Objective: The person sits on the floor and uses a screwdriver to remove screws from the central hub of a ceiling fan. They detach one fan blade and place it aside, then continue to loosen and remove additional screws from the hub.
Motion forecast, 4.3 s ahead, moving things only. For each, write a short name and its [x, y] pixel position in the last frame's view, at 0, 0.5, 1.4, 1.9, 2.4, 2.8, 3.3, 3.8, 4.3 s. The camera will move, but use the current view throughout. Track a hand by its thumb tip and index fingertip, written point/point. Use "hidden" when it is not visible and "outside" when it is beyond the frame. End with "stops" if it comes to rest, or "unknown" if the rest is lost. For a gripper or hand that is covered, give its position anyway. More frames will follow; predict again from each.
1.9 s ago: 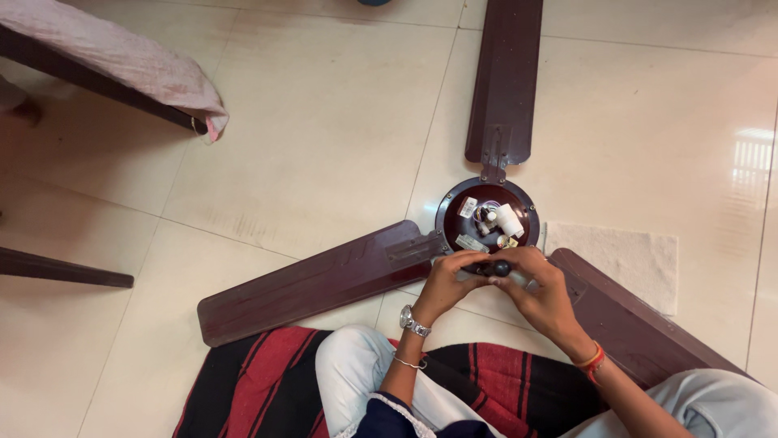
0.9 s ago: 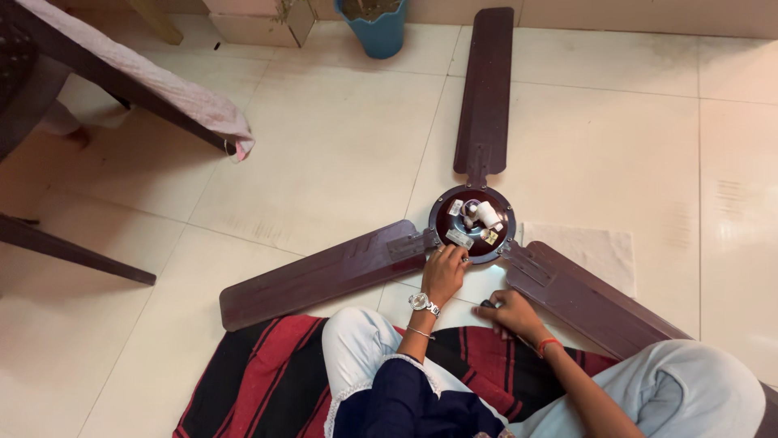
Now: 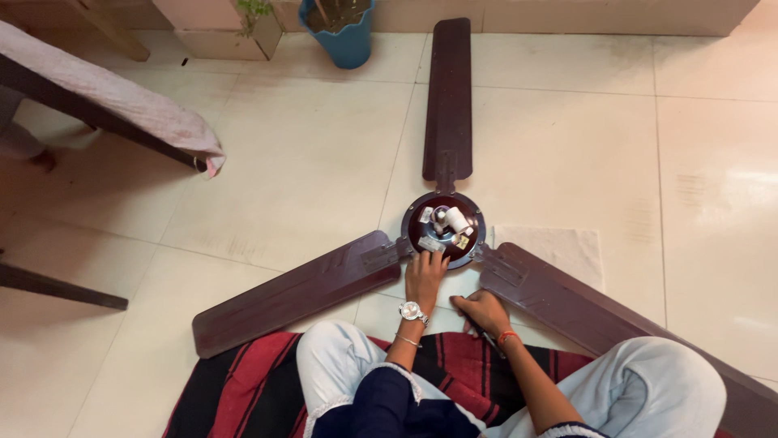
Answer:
black-handled screwdriver: [489, 337] [480, 328] hidden hidden [482, 332] [478, 329] [475, 325] [420, 232] [418, 225]
left hand: [448, 260]/[436, 258] [494, 236]/[493, 236] [517, 224]/[516, 227] [514, 219]/[516, 223] [484, 247]/[486, 244] [418, 263]/[408, 235] [425, 253]/[410, 228] stops
right hand: [452, 298]/[463, 319] [460, 296]/[463, 308] [466, 291]/[470, 290] [466, 286]/[467, 272] [452, 294]/[461, 316] [454, 294]/[462, 317] [452, 293]/[459, 314] [430, 218]/[421, 211] [427, 213]/[420, 207]

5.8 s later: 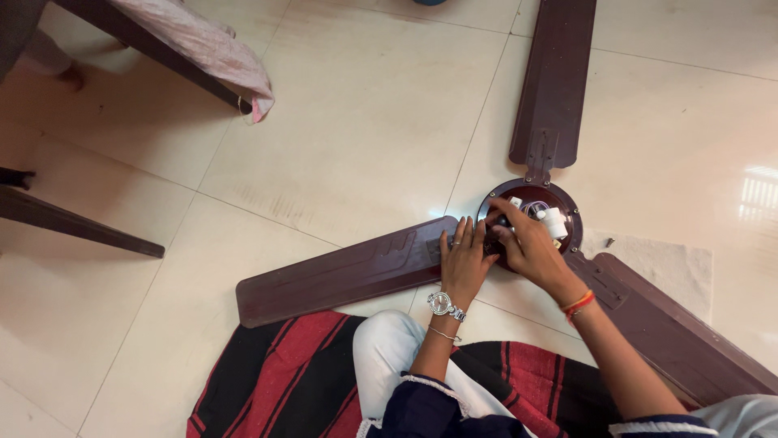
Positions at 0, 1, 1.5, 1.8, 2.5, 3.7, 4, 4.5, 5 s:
black-handled screwdriver: [498, 224] [494, 233] hidden hidden hidden [489, 237] [496, 227] [497, 231] [498, 236]
left hand: [497, 256]/[480, 220] [476, 263]/[476, 224] [491, 255]/[481, 226] [489, 254]/[480, 223] [480, 255]/[480, 227] stops
right hand: [500, 230]/[492, 203] [488, 226]/[503, 218] [459, 261]/[450, 239] [461, 240]/[476, 229] [449, 242]/[468, 233] [493, 246]/[492, 231] [495, 226]/[509, 219] [506, 219]/[515, 210] [483, 243]/[499, 206]

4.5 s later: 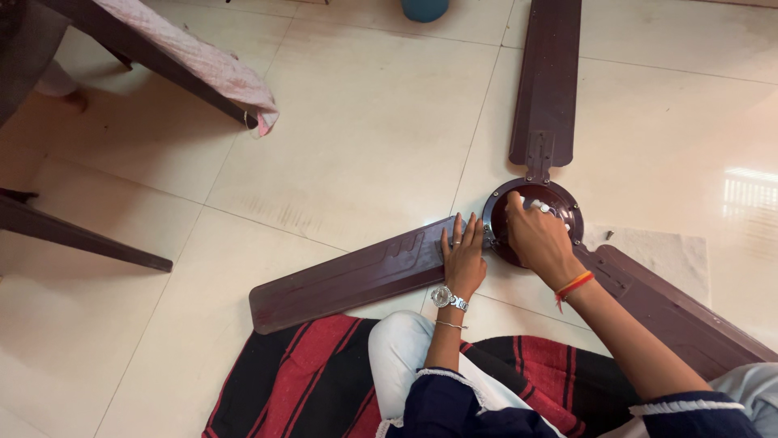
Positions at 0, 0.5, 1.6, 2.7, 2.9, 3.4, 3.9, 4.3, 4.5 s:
black-handled screwdriver: [499, 226] [501, 230] hidden hidden [504, 227] [489, 230] [477, 233] [502, 240] [511, 256]
right hand: [508, 214]/[516, 205] [488, 237]/[501, 201] [490, 244]/[487, 227] [503, 212]/[518, 204] [501, 228]/[505, 214] [497, 228]/[505, 223] [470, 235]/[479, 230] [483, 222]/[493, 236] [490, 225]/[497, 237]

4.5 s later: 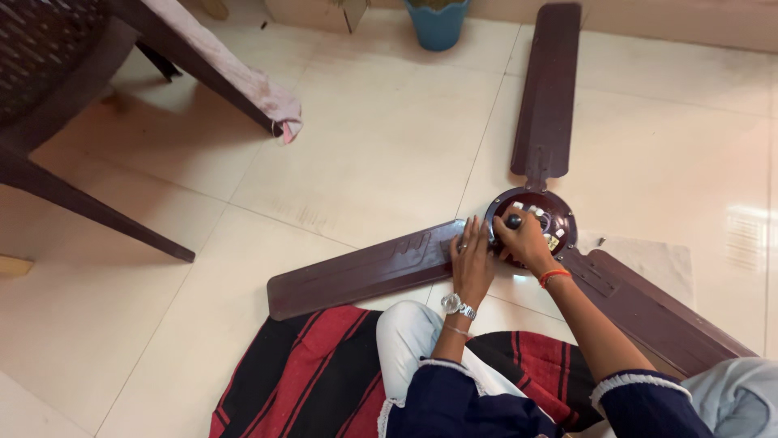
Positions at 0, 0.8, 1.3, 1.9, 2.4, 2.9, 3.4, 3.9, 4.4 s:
black-handled screwdriver: [512, 223] [532, 326] [442, 385] [435, 309] [469, 262] [484, 231] [487, 216] [515, 199] [510, 201]
left hand: [487, 254]/[483, 220] [486, 361]/[479, 325] [501, 413]/[493, 374] [436, 310]/[435, 297] [470, 275]/[465, 262] [490, 219]/[491, 212] [486, 215]/[485, 201] [485, 230]/[486, 220] [487, 232]/[488, 222]
right hand: [494, 220]/[500, 231] [499, 254]/[502, 255] [503, 275]/[509, 277] [537, 268]/[519, 254] [499, 281]/[486, 246] [497, 226]/[485, 202] [507, 230]/[500, 208] [515, 210]/[510, 204] [508, 211]/[503, 205]

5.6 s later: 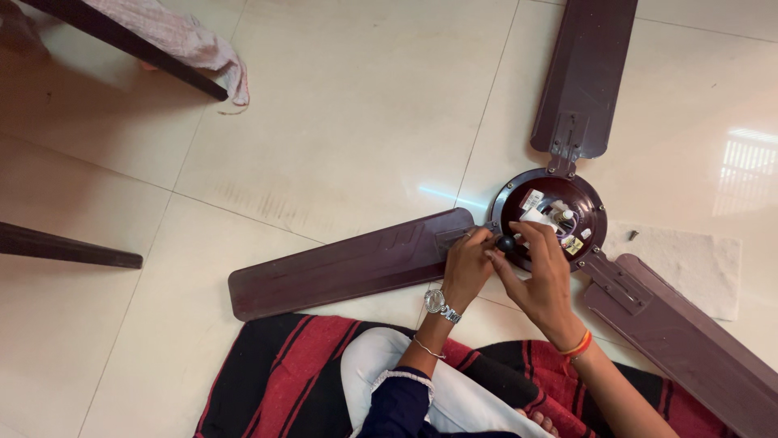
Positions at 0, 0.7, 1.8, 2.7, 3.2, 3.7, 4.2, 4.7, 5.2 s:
black-handled screwdriver: [504, 243] [507, 240] [507, 235] [511, 238] [511, 241] [512, 240] [514, 230] [512, 231] [508, 235]
left hand: [501, 250]/[498, 249] [502, 245]/[505, 236] [506, 241]/[511, 220] [507, 243]/[513, 224] [512, 246]/[517, 228] [514, 247]/[519, 226] [513, 242]/[514, 220] [512, 244]/[513, 222] [518, 247]/[514, 230]
right hand: [491, 256]/[513, 224] [515, 258]/[516, 234] [518, 257]/[520, 236] [519, 256]/[505, 218] [511, 261]/[506, 227] [515, 247]/[524, 236] [521, 240]/[522, 219] [517, 243]/[520, 225] [520, 251]/[513, 231]

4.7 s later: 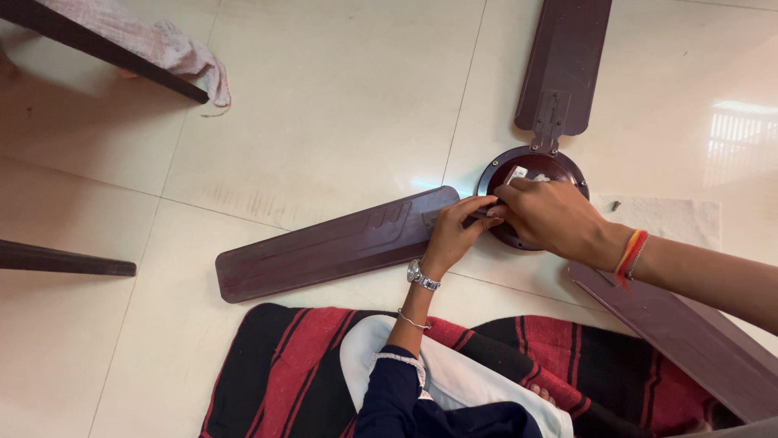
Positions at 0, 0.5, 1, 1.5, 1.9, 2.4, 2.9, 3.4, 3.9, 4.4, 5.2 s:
black-handled screwdriver: [494, 207] [490, 211] [491, 211] [491, 210] [574, 237] [533, 300] [504, 289] [498, 290] [534, 300] [526, 304] [511, 201]
small metal screw: hidden hidden hidden hidden [490, 217] [507, 223] [681, 210] [698, 214] stops
left hand: [496, 221]/[495, 199] [501, 224]/[497, 207] [498, 221]/[494, 198] [501, 228]/[496, 203] [488, 224]/[491, 216] [499, 228]/[503, 218] [690, 216]/[688, 211] [702, 205]/[704, 190] [486, 237]/[483, 229] [473, 221]/[466, 201] [479, 223]/[471, 201]
right hand: [499, 218]/[501, 200] [503, 226]/[494, 207] [498, 221]/[507, 205] [504, 225]/[497, 200] [565, 250]/[564, 231] [548, 322]/[552, 306] [530, 332]/[534, 311] [530, 332]/[533, 307] [545, 319]/[552, 303] [536, 325]/[543, 308] [510, 212]/[519, 182]

